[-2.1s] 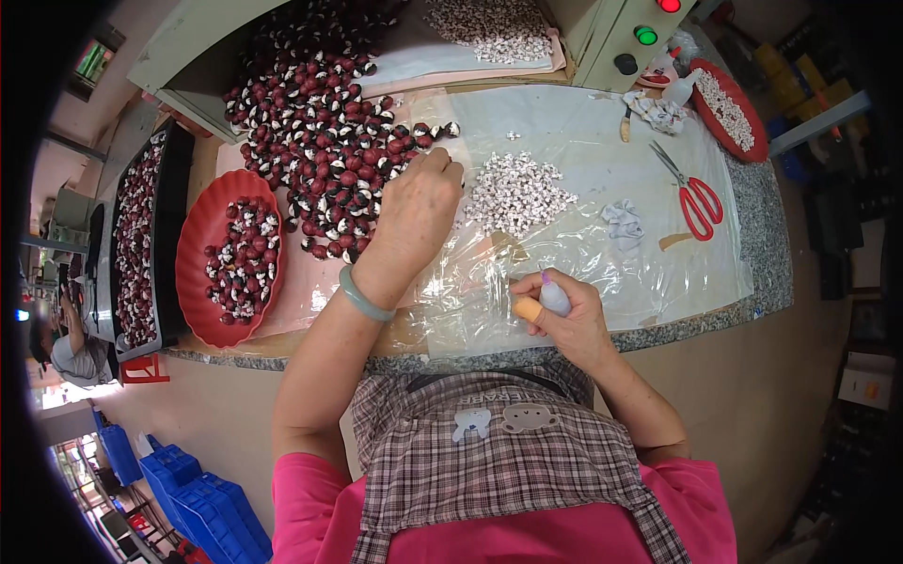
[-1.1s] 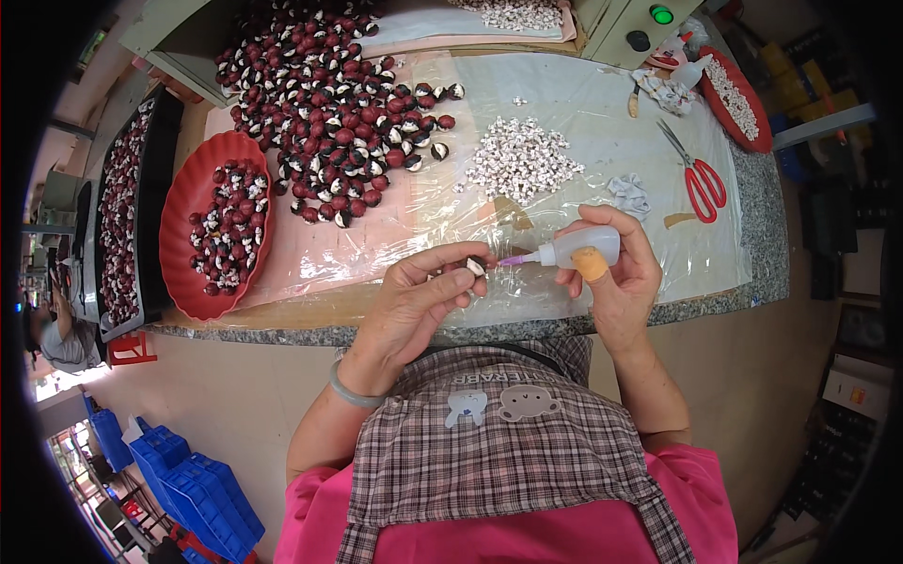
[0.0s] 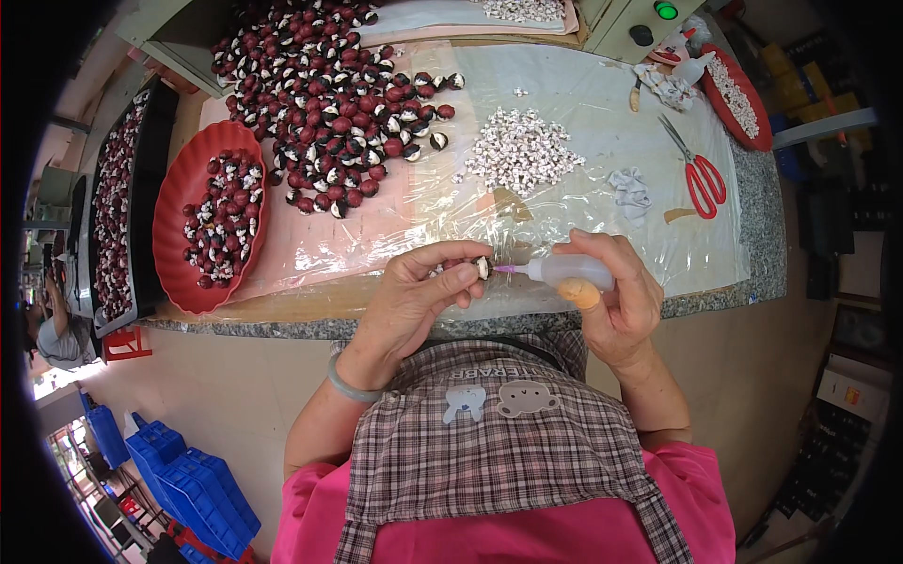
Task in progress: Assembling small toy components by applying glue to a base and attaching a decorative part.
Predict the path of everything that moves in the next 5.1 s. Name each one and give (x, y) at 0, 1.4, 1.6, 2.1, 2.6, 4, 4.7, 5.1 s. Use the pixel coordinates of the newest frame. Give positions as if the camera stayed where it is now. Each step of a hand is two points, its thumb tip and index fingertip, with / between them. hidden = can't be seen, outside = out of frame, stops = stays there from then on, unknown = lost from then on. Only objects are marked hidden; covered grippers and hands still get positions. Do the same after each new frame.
glue bottle with purple nozzle: (570, 271) (556, 215) (541, 220) (545, 248) (526, 272) (552, 270) (548, 251) (558, 249)
red and black toy base: (480, 268) (453, 262) (448, 261) (459, 263) (469, 269) hidden hidden hidden
red and black toy base: (339, 209) (339, 209) (339, 209) (339, 209) (339, 209) hidden (423, 261) (440, 269)
small white decorative part: hidden hidden hidden (498, 253) (478, 267) hidden hidden hidden
left hand: (469, 269)/(484, 249) (446, 269)/(461, 243) (444, 268)/(454, 241) (456, 266)/(471, 245) (469, 279)/(479, 254) (346, 222)/(339, 204) (411, 266)/(423, 237) (432, 277)/(442, 247)
right hand: (554, 281)/(580, 230) (539, 224)/(535, 204) (532, 228)/(533, 210) (509, 260)/(501, 244) (490, 279)/(500, 264) (509, 279)/(511, 254) (532, 265)/(531, 226) (540, 267)/(558, 207)

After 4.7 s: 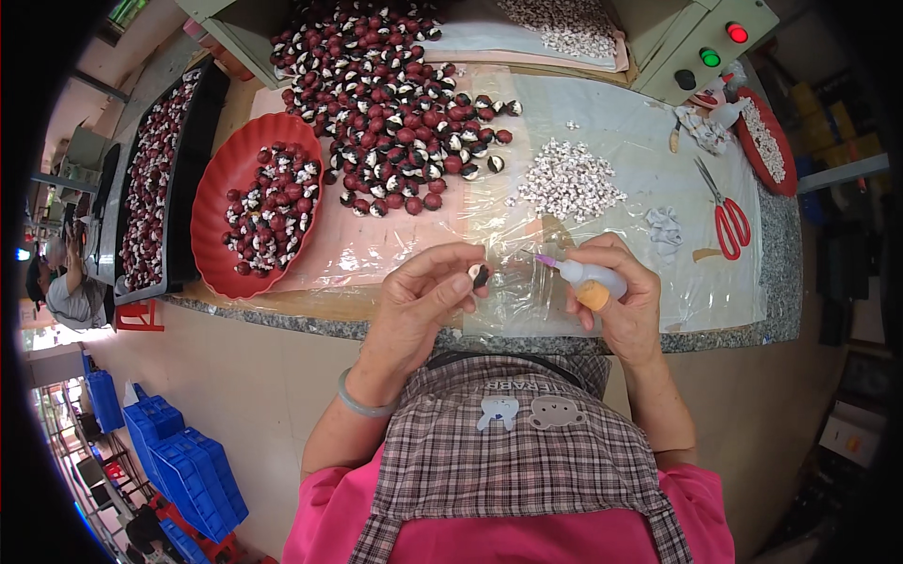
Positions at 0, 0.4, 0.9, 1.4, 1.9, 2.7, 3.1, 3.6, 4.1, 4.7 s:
glue bottle with purple nozzle: (591, 278) (603, 277) (596, 291) (593, 294) (660, 226) (619, 217) (610, 268) (567, 268) (573, 278) (614, 267)
red and black toy base: (478, 275) (493, 284) (495, 288) (498, 288) (494, 285) (488, 280) (486, 280) (479, 283) (481, 280) (493, 282)
left hand: (466, 279)/(479, 253) (484, 291)/(495, 265) (486, 296)/(497, 269) (489, 294)/(501, 270) unknown
right hand: (576, 289)/(578, 253) (586, 292)/(606, 238) (591, 297)/(607, 239) (576, 304)/(599, 249) (644, 227)/(652, 212) (593, 222)/(591, 208) (590, 267)/(596, 252) (565, 277)/(576, 261) (582, 286)/(576, 266) (580, 272)/(578, 261)

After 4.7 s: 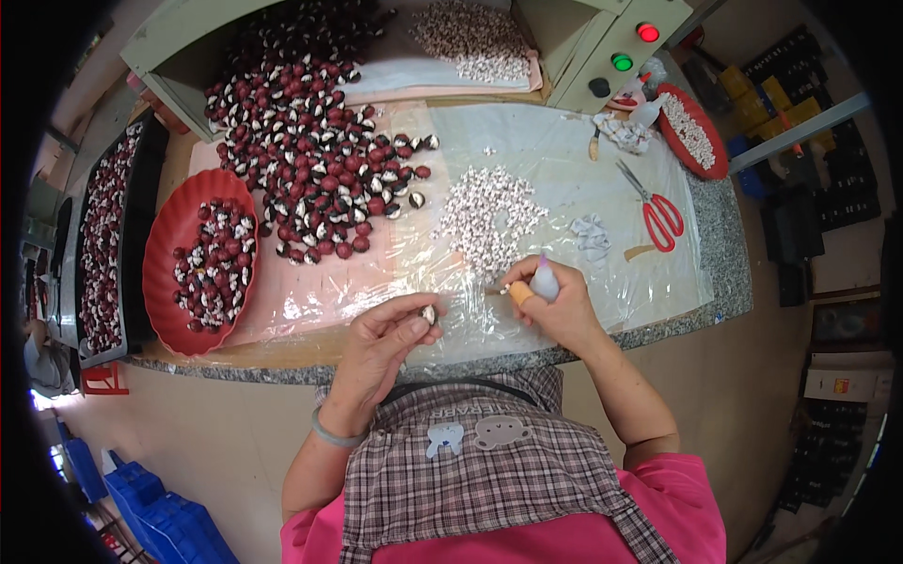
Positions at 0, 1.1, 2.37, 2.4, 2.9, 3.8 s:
glue bottle with purple nozzle: (545, 282) (514, 325) (527, 293) (528, 292) (538, 290) (531, 308)
red and black toy base: (427, 314) (456, 328) hidden hidden hidden hidden
red and black toy base: hidden hidden (415, 292) (415, 294) (432, 309) (441, 315)
small white decorative part: (504, 290) (461, 327) hidden hidden hidden hidden
left hand: (422, 322)/(431, 298) (455, 338)/(457, 314) (405, 297)/(421, 274) (409, 300)/(424, 275) (431, 322)/(435, 292) (439, 324)/(446, 298)
right hand: (512, 292)/(509, 282) (474, 325)/(472, 323) (513, 302)/(503, 275) (514, 301)/(505, 274) (524, 294)/(530, 256) (517, 320)/(531, 272)

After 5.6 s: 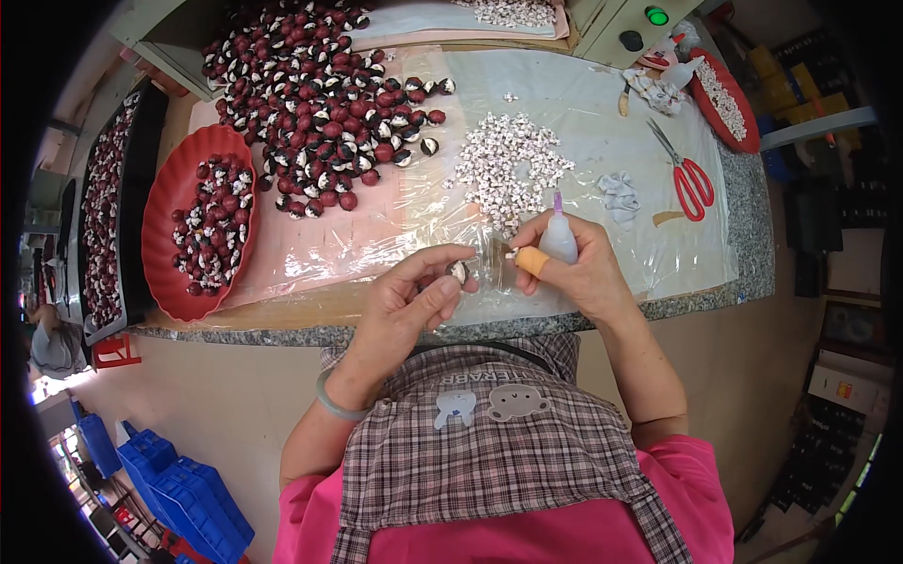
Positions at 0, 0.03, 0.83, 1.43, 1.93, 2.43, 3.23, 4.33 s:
glue bottle with purple nozzle: (557, 237) (556, 241) (523, 287) (548, 265) (547, 257) (541, 242) (566, 230) (556, 262)
red and black toy base: (347, 200) (347, 200) (347, 200) (349, 199) (381, 235) (413, 255) (447, 266) (458, 274)
small white decorative part: (511, 255) (507, 258) (469, 278) hidden hidden hidden hidden hidden
left hand: (455, 279)/(467, 250) (458, 280)/(469, 251) (463, 291)/(472, 264) (340, 215)/(340, 187) (375, 232)/(383, 229) (409, 259)/(430, 243) (443, 277)/(453, 243) (454, 280)/(464, 256)
right hand: (521, 254)/(518, 246) (518, 258)/(515, 250) (482, 285)/(481, 275) (510, 275)/(504, 255) (518, 270)/(522, 238) (541, 243)/(523, 227) (579, 232)/(568, 192) (554, 273)/(563, 222)

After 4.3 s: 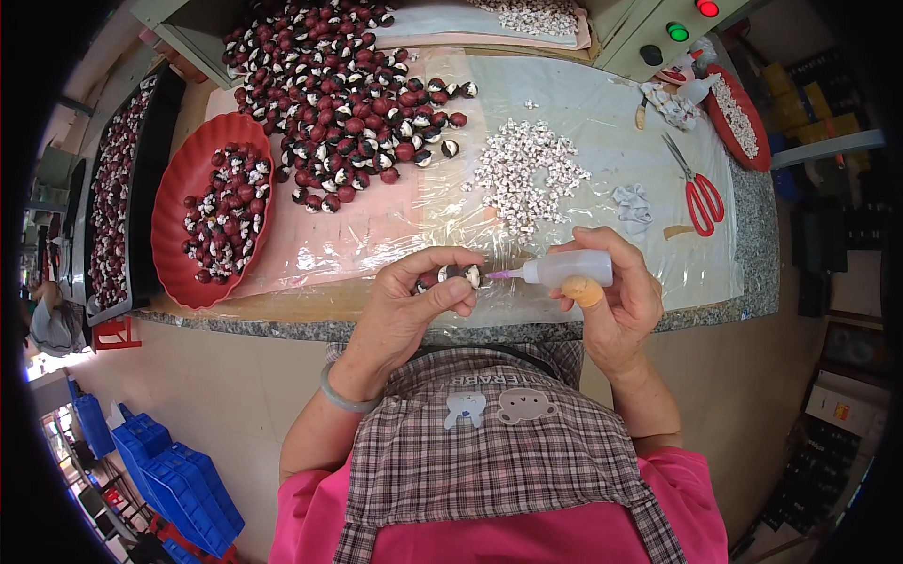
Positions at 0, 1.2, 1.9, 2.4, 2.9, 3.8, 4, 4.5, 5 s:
glue bottle with purple nozzle: (570, 269) (552, 220) (564, 274) (548, 287) (556, 274) (577, 278) (553, 274) (564, 264) (565, 278)
red and black toy base: (473, 276) (447, 279) (481, 278) (483, 288) (452, 271) hidden hidden hidden hidden
red and black toy base: hidden hidden hidden hidden hidden (349, 193) (377, 243) (458, 278) (462, 283)
small white decorative part: hidden hidden (509, 277) (491, 287) (458, 268) hidden hidden hidden hidden
left hand: (468, 282)/(478, 259) (446, 288)/(451, 260) (480, 285)/(492, 263) (484, 301)/(491, 273) (447, 277)/(464, 257) (338, 225)/(339, 199) (383, 252)/(388, 225) (445, 281)/(460, 255) (452, 285)/(463, 263)
right hand: (568, 281)/(579, 231) (544, 225)/(557, 212) (522, 283)/(520, 272) (507, 292)/(505, 287) (512, 279)/(506, 246) (539, 283)/(540, 260) (549, 280)/(550, 251) (557, 273)/(564, 228) (562, 282)/(569, 231)

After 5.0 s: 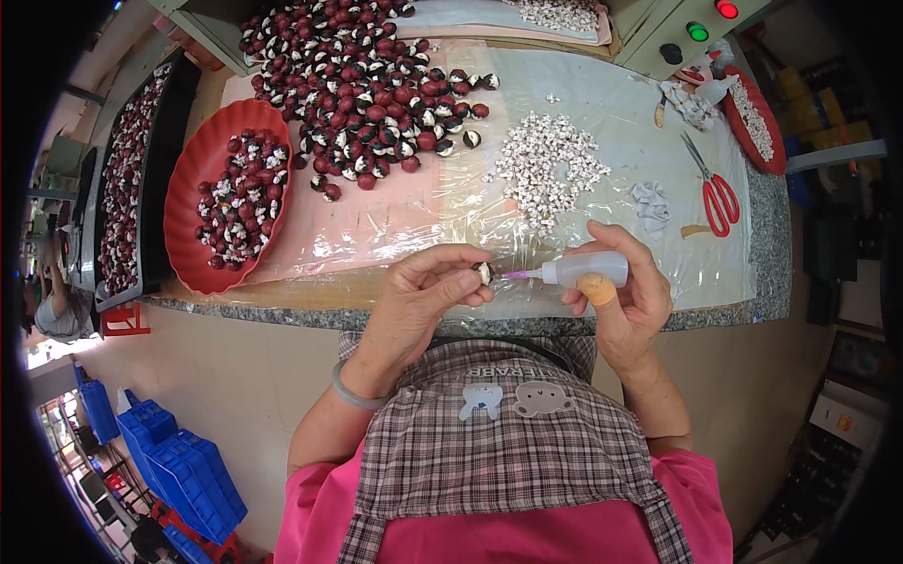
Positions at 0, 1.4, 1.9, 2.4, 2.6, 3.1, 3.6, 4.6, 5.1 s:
glue bottle with purple nozzle: (587, 271) (572, 246) (586, 247) (577, 256) (583, 256) (561, 289) (559, 298) (579, 273) (571, 252)
red and black toy base: (483, 274) (469, 271) (466, 268) (477, 271) (488, 276) (494, 279) (502, 280) hidden hidden
small white decorative part: hidden hidden hidden (540, 253) (527, 262) (501, 279) (506, 280) hidden hidden
left hand: (472, 275)/(484, 253) (461, 275)/(472, 252) (457, 274)/(469, 251) (473, 279)/(482, 253) (483, 283)/(491, 257) (491, 290)/(500, 264) (496, 289)/(504, 265) (393, 166)/(404, 144) (446, 226)/(462, 201)
right hand: (584, 275)/(592, 224) (558, 244)/(563, 231) (567, 250)/(562, 231) (547, 259)/(549, 245) (540, 268)/(537, 259) (520, 285)/(519, 277) (518, 291)/(521, 278) (534, 275)/(535, 253) (574, 253)/(562, 233)

